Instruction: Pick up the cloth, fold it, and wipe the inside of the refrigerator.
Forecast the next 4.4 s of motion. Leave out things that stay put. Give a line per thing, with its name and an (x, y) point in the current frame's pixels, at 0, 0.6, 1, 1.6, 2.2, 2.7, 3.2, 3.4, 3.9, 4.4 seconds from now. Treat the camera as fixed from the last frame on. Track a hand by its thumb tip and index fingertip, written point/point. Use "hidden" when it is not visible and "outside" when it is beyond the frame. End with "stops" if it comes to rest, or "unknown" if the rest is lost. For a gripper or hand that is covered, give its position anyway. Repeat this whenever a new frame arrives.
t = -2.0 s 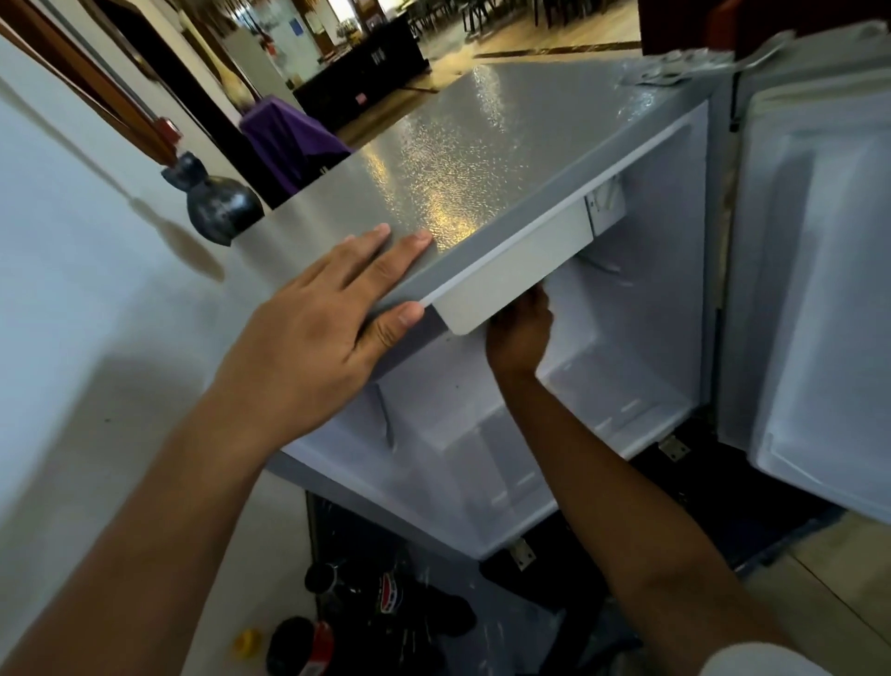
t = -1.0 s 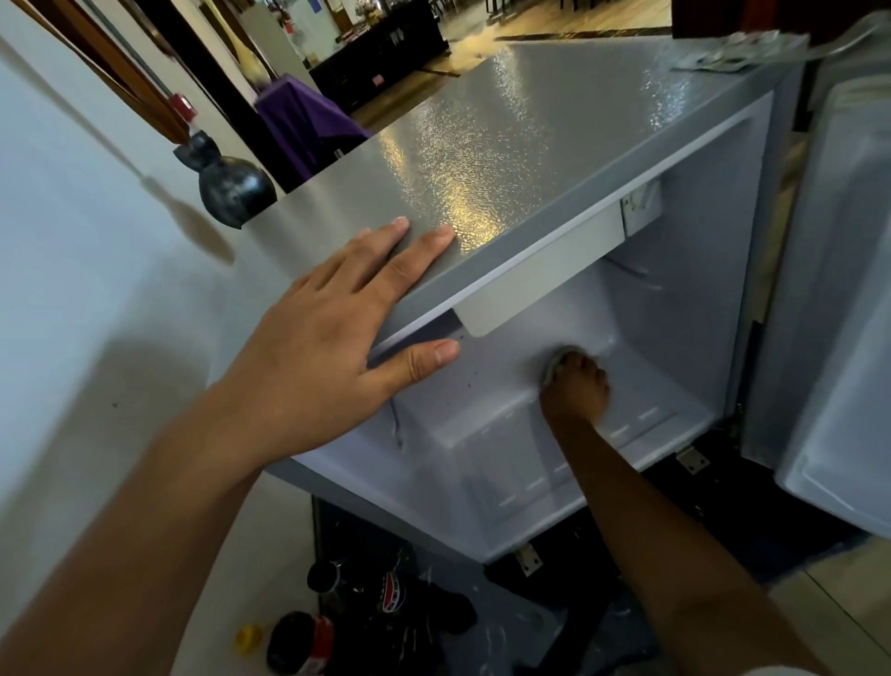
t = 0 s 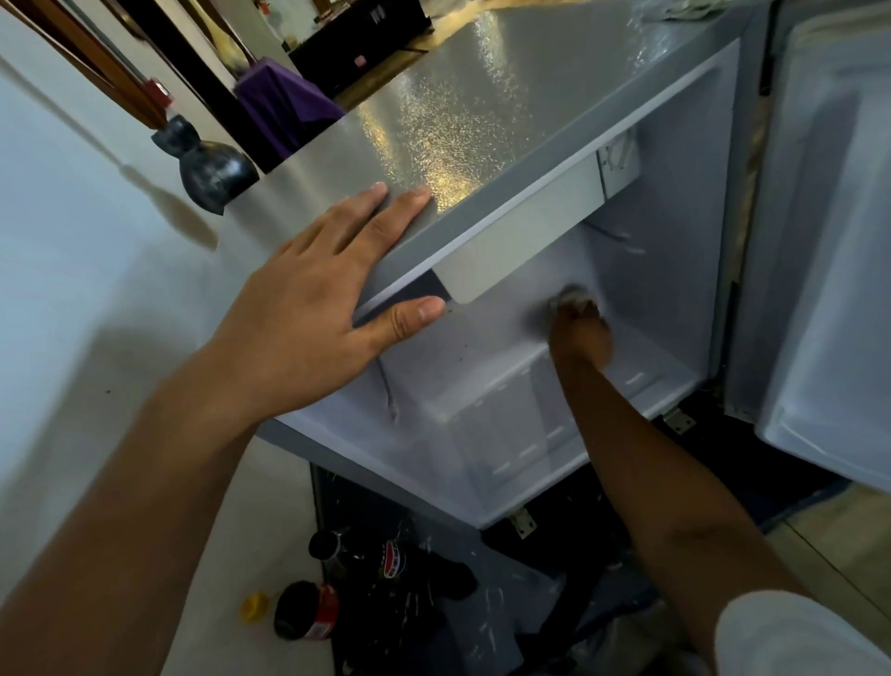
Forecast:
beige cloth: (571, 300) (535, 289) (453, 316) (506, 287) (478, 347) (526, 268) (482, 368) (470, 376) (468, 315) (434, 415)
left hand: (437, 298)/(420, 185) (419, 294)/(417, 186) (355, 312)/(373, 226) stops
right hand: (569, 306)/(581, 313) (535, 296)/(550, 297) (444, 327)/(468, 312) (504, 295)/(521, 289) (481, 360)/(493, 334) (517, 280)/(542, 255) (469, 380)/(504, 358) (469, 391)/(487, 376) (462, 332)/(476, 307) (435, 420)/(435, 410)

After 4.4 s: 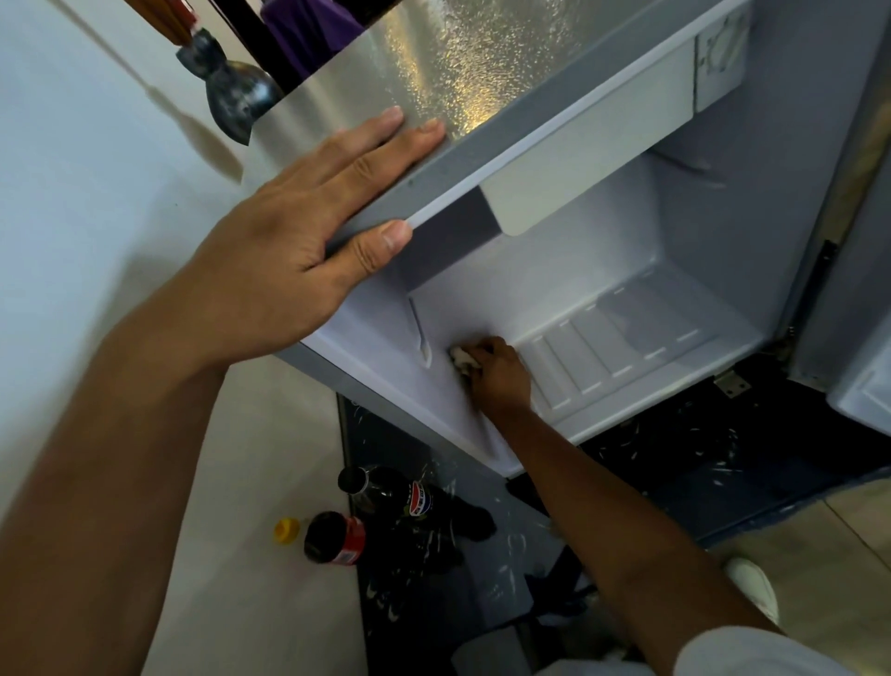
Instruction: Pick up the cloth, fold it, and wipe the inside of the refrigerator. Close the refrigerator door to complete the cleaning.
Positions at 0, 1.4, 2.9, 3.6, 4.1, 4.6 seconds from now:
beige cloth: (465, 362) (480, 302) (612, 264) (564, 376) (536, 562) outside
left hand: (400, 221)/(423, 115) (402, 224)/(426, 108) (406, 225)/(431, 110) (472, 436)/(468, 338) (489, 513)/(506, 471) outside
right hand: (466, 367)/(467, 357) (469, 324)/(473, 292) (601, 282)/(634, 262) (552, 356)/(577, 321) (633, 584)/(576, 455) outside

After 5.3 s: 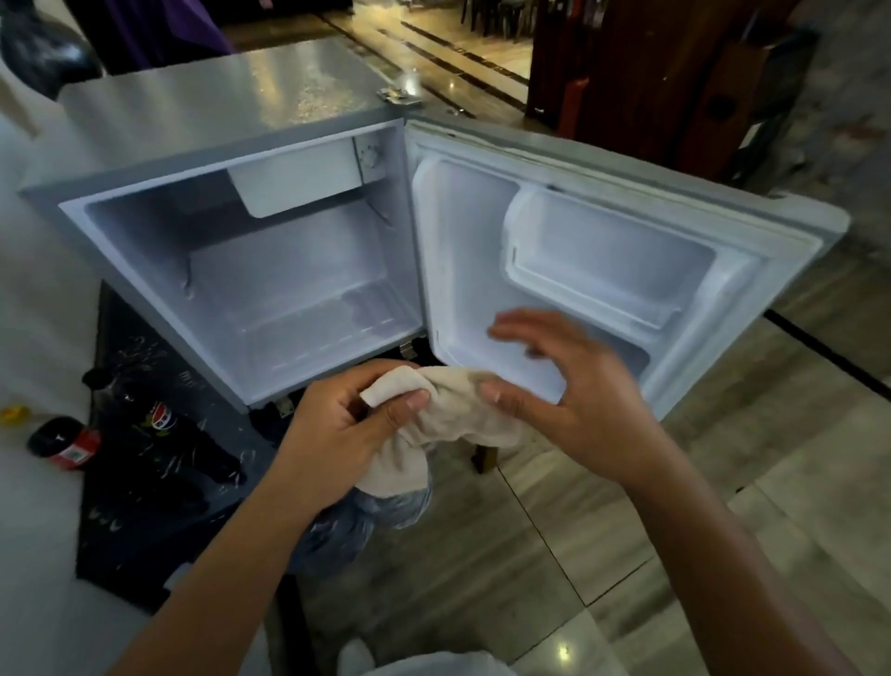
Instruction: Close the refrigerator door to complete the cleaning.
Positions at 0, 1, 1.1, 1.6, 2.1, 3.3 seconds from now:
beige cloth: (425, 422) (388, 404) (356, 410) (149, 467) (79, 516) (23, 512)
gray mini refrigerator door: (592, 265) (494, 306) (475, 310) (377, 327) (335, 300) (332, 259)
left hand: (423, 395)/(434, 376) (368, 365)/(381, 355) (336, 370)/(345, 362) (102, 433)/(117, 421) (33, 490)/(35, 477) outside
right hand: (485, 384)/(488, 336) (609, 334)/(612, 275) (541, 373)/(549, 296) (266, 433)/(268, 328) (109, 333)/(111, 262) (33, 245)/(56, 182)

